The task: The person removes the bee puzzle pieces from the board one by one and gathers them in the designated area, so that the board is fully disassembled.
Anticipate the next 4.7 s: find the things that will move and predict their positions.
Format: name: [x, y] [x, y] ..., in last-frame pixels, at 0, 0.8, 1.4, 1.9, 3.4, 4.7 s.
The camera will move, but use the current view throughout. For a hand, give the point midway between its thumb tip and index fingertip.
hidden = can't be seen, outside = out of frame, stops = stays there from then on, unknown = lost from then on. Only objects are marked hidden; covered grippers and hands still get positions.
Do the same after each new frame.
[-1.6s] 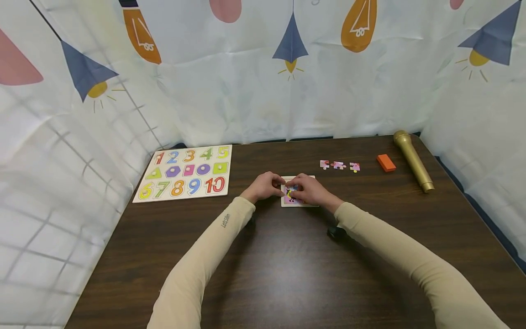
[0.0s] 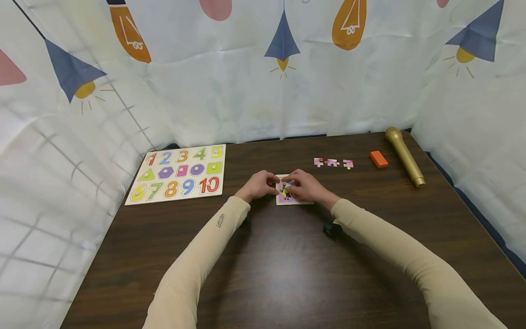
pink and white jigsaw piece with bee wing: [281, 187] [324, 170] [320, 173] stops
right hand: [277, 186] [314, 169] [315, 172] [314, 173] [314, 174] [286, 187]

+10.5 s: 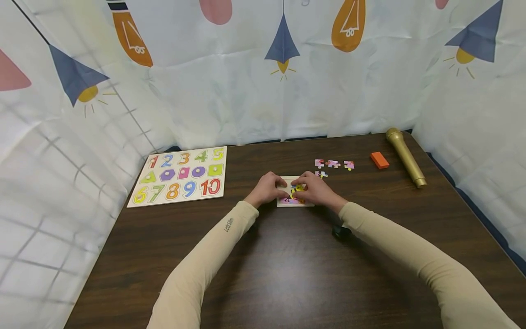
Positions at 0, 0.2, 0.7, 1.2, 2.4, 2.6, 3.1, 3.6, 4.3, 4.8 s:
jigsaw piece with striped bee body: [295, 189] [296, 187] [310, 179] [334, 175] stops
right hand: [285, 191] [287, 190] [300, 181] [326, 176] [327, 176] [327, 176] [327, 176] [326, 176] [306, 182] [295, 191]

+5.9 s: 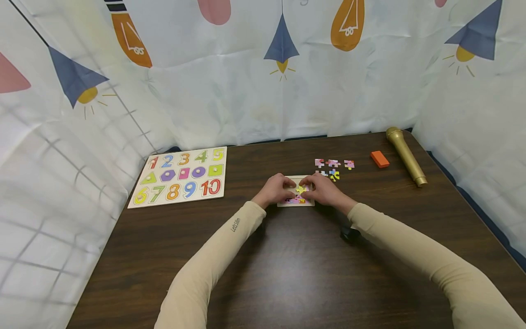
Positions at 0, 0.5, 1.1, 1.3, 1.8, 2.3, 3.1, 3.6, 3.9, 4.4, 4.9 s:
jigsaw piece with yellow bee face: [301, 190] [301, 190] [301, 190] [301, 190] [301, 190] [305, 186] [346, 175] [349, 177] stops
right hand: [294, 192] [294, 192] [294, 192] [294, 192] [294, 192] [298, 187] [340, 175] [344, 178] stops

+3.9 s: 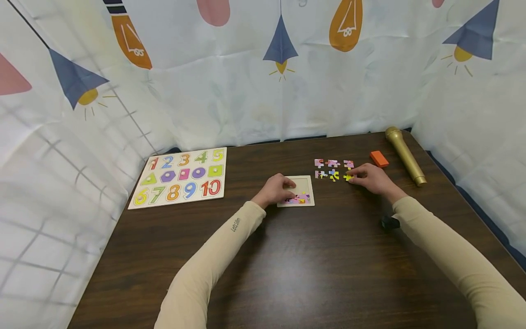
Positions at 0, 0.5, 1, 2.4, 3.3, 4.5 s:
left hand: [288, 192] [288, 192] [288, 192] [275, 190] [268, 193] [268, 192]
right hand: [343, 178] [344, 177] [345, 177] [318, 180] [274, 198] [271, 201]

